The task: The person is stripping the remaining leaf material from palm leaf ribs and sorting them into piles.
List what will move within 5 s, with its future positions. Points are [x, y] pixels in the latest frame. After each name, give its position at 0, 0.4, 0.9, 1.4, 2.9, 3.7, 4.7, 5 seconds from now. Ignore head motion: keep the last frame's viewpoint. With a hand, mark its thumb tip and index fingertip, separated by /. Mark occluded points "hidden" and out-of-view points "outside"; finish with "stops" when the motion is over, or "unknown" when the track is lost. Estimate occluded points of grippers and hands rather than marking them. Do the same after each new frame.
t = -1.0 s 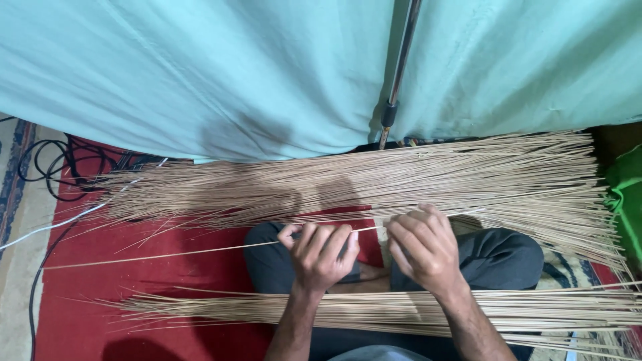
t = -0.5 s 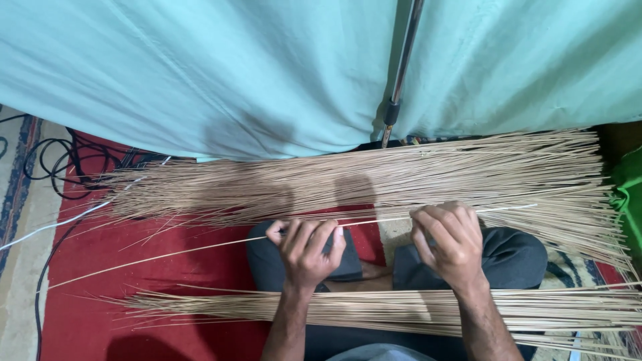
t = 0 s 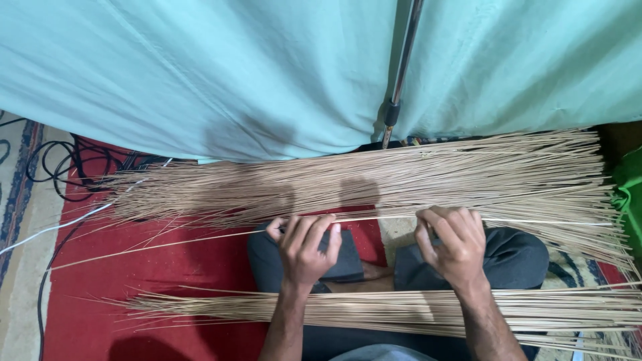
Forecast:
thin palm leaf rib: [336, 222] [361, 230] [378, 222] [368, 215] hidden hidden hidden hidden
left hand: [336, 223]/[335, 217] [364, 230]/[364, 225] [353, 224]/[354, 222] [319, 218]/[320, 216] [297, 288]/[301, 284] [330, 229]/[330, 228] [330, 188]/[331, 188] [329, 188]/[330, 189]
right hand: [422, 216]/[420, 214] [387, 229]/[385, 227] [392, 225]/[393, 223] [428, 219]/[426, 218] [409, 287]/[403, 286] [408, 243]/[402, 234] [411, 174]/[409, 171] [394, 184]/[392, 182]

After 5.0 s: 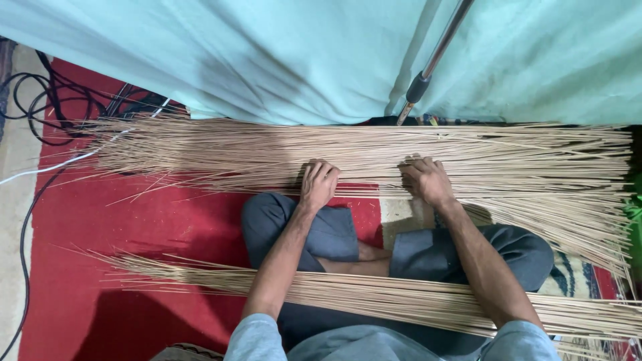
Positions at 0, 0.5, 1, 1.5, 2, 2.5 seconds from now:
thin palm leaf rib: hidden hidden hidden [374, 148] [347, 227] [342, 225]
left hand: [337, 173]/[338, 173] [334, 167]/[337, 163] [316, 149]/[323, 139] [263, 165]/[273, 158] [277, 225]/[298, 214] [278, 236]/[282, 224]
right hand: [405, 176]/[403, 172] [419, 159]/[414, 158] [427, 140]/[418, 137] [509, 135]/[506, 128] [379, 229]/[367, 224] [387, 228]/[381, 222]

